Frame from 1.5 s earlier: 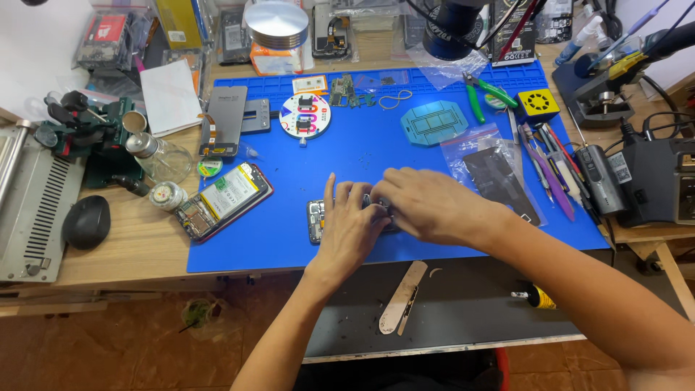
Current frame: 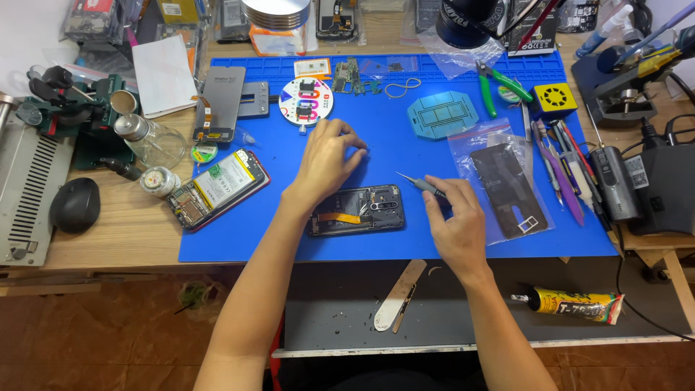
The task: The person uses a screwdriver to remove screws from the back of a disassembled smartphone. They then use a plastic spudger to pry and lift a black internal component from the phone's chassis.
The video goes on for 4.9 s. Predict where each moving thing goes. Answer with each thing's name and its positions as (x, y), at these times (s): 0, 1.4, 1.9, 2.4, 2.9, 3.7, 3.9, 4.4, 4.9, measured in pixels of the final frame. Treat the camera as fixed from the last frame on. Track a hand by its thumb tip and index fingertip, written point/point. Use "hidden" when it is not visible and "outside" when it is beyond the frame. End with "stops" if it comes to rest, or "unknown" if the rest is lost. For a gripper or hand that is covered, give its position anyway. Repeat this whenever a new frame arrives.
thin flat spudger: (403, 310) (403, 310) (403, 310) (403, 310) (403, 310) (403, 310) (403, 310) (403, 314) (429, 308)
left hand: (363, 154)/(362, 149) (368, 236)/(368, 184) (373, 237)/(367, 185) (376, 234)/(372, 187) (377, 234)/(375, 185) (375, 238)/(369, 186) (377, 238)/(370, 187) (375, 236)/(366, 182) (378, 218)/(370, 189)
right hand: (427, 191)/(427, 178) (545, 191)/(555, 177) (527, 202)/(522, 200) (536, 140)/(537, 133) (569, 202)/(598, 185) (579, 203)/(578, 194) (519, 210)/(517, 203) (412, 310)/(415, 304) (425, 313)/(422, 308)

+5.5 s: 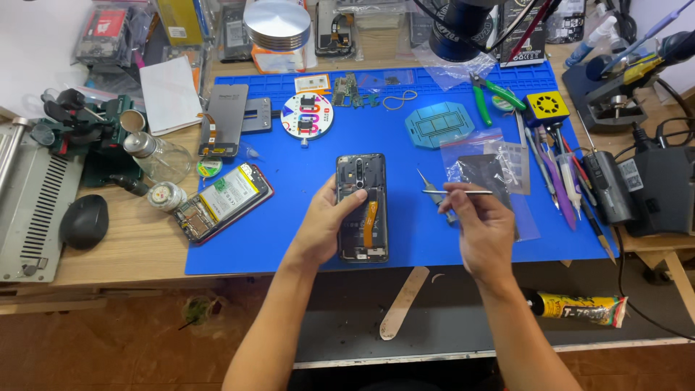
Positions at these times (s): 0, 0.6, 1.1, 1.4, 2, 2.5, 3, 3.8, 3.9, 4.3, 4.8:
opened black smartphone with orange flex cable: (362, 209) (358, 211) (362, 213) (364, 215) (361, 220) stops
thin flat spudger: (456, 192) (408, 183) (409, 187) (404, 194) (408, 188) (407, 194) (412, 192) (416, 198) (415, 200) (417, 195) (403, 180)
black internal phone cover plate: (361, 174) (351, 178) (353, 181) (355, 184) (354, 188) stops
left hand: (371, 194)/(367, 178) (372, 190)/(364, 181) (377, 193)/(366, 182) (368, 195)/(358, 185) (377, 198)/(364, 189) (378, 201)/(365, 191) (372, 203)/(366, 192) (382, 209)/(370, 189) (375, 207)/(364, 188) (377, 208)/(365, 190) (376, 218)/(366, 191)
right hand: (455, 191)/(445, 184) (400, 178)/(401, 175) (402, 181)/(401, 178) (392, 189)/(395, 185) (400, 182)/(400, 179) (401, 190)/(402, 189) (408, 187)/(408, 186) (406, 192)/(407, 190) (407, 195)/(407, 191) (413, 193)/(411, 188) (389, 201)/(385, 174)

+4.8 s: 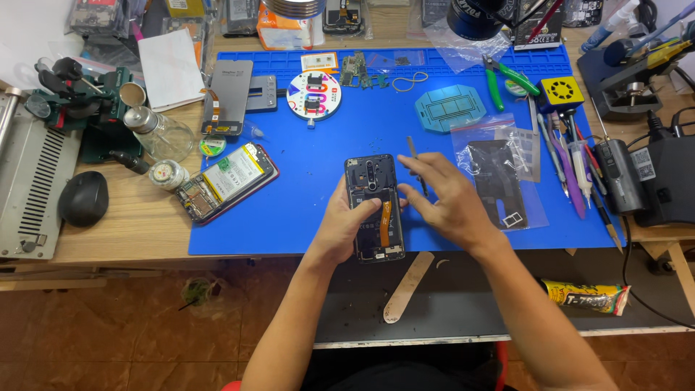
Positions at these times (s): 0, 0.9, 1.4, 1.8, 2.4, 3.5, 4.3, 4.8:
thin flat spudger: (417, 165) (392, 164) (395, 155) (412, 164) (406, 180) hidden (410, 211) (407, 214)
left hand: (389, 203)/(378, 175) (390, 214)/(384, 171) (387, 212)/(383, 172) (380, 205)/(375, 174) (379, 198)/(370, 170) (377, 193)/(365, 170) (386, 203)/(374, 165) (387, 205)/(376, 166)
right hand: (402, 186)/(399, 158) (397, 190)/(391, 171) (402, 175)/(392, 167) (418, 165)/(406, 162) (404, 181)/(396, 179) (397, 190)/(397, 169) (394, 190)/(385, 171) (397, 191)/(388, 175)

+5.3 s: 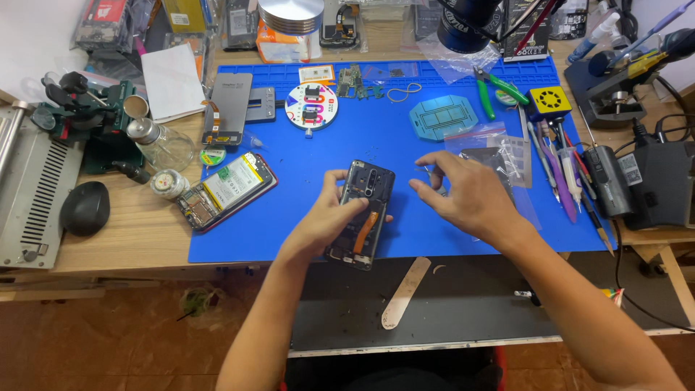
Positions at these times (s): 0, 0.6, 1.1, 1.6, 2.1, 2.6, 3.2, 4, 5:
small gray precision screwdriver: (431, 180) (440, 186) (460, 176) (455, 178) (457, 196) stops
thin flat spudger: (439, 185) (445, 176) (439, 190) (432, 204) (426, 218) (422, 248) (411, 258) (414, 249) (409, 240)
black internal phone cover plate: (369, 181) (380, 202) (388, 208) stops
left hand: (376, 208)/(363, 178) (368, 213)/(373, 182) (382, 241)/(378, 187) (381, 232)/(383, 203) (386, 231)/(384, 203) (388, 229)/(379, 210) (389, 229)/(379, 209) (387, 230)/(377, 212) (387, 229)/(375, 216)
right hand: (415, 186)/(419, 167) (438, 195)/(432, 178) (466, 183)/(467, 163) (465, 192)/(463, 181) (419, 218)/(415, 216) (412, 246)/(403, 241) (403, 254)/(400, 245) (412, 242)/(410, 246) (404, 235)/(404, 239)

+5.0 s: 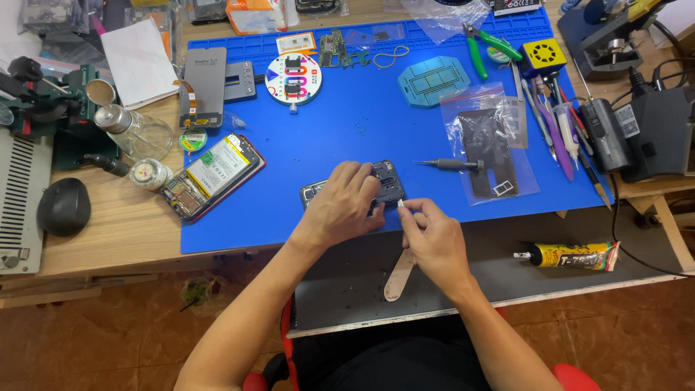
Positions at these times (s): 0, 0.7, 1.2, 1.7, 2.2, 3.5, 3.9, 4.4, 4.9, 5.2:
thin flat spudger: (406, 213) (424, 206) (415, 193) (412, 187) (408, 186) (409, 181) (405, 174) (402, 177) (413, 181) (410, 182)
left hand: (383, 204)/(370, 191) (392, 199)/(375, 183) (391, 197)/(375, 183) (392, 199)/(375, 185) (391, 203)/(375, 183) (403, 196)/(384, 160) (403, 194)/(385, 161) (403, 195)/(385, 162) (399, 195)/(381, 158) (389, 205)/(373, 149)
right hand: (401, 208)/(401, 212) (420, 207)/(420, 205) (416, 191)/(410, 199) (413, 184)/(411, 194) (414, 183)/(410, 192) (412, 180)/(410, 185) (408, 173)/(406, 182) (404, 175)/(404, 178) (397, 179)/(404, 190) (397, 186)/(403, 193)

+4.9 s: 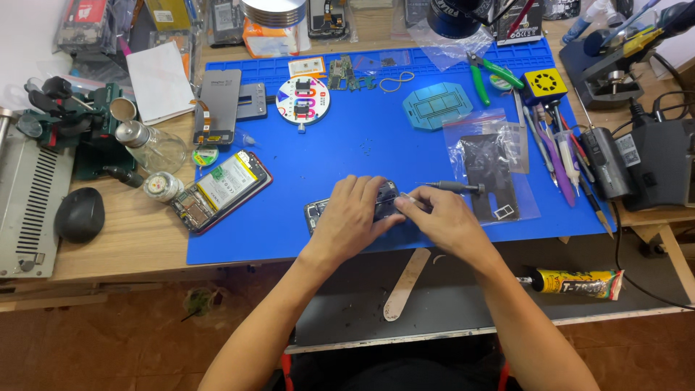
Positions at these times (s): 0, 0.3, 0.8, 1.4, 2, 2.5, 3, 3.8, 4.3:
thin flat spudger: (415, 202) (412, 202) (409, 204) (426, 194) (415, 198) (388, 214) (368, 211) (377, 210) (397, 195)
black internal phone cover plate: (386, 199) (383, 200) (378, 203) (367, 200) (349, 197) (335, 196) (334, 194) (327, 195) (337, 177)
left hand: (401, 215)/(384, 179) (390, 224)/(376, 169) (389, 226)/(378, 175) (383, 224)/(389, 174) (370, 228)/(363, 165) (347, 228)/(334, 164) (349, 224)/(333, 163) (346, 218)/(325, 161) (356, 198)/(318, 135)
right hand: (399, 200)/(405, 210) (398, 206)/(405, 212) (392, 206)/(400, 213) (409, 194)/(406, 192) (402, 202)/(402, 194) (371, 221)/(369, 195) (359, 221)/(360, 208) (368, 215)/(374, 218) (382, 194)/(382, 184)

